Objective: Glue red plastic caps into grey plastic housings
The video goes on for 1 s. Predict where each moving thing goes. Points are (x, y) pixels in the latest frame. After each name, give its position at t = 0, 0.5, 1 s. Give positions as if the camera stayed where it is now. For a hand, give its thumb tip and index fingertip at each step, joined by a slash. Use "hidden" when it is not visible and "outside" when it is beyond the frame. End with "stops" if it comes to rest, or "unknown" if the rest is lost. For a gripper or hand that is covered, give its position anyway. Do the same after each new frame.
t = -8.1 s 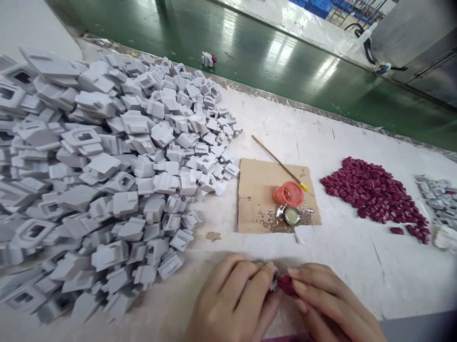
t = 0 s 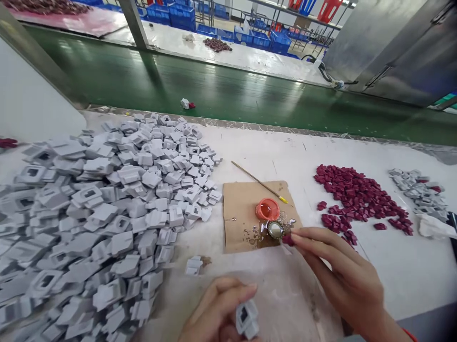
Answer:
red plastic cap: (288, 238) (274, 231) (266, 294)
right hand: (307, 247)/(293, 244) (296, 238)/(274, 233) (286, 298)/(271, 289)

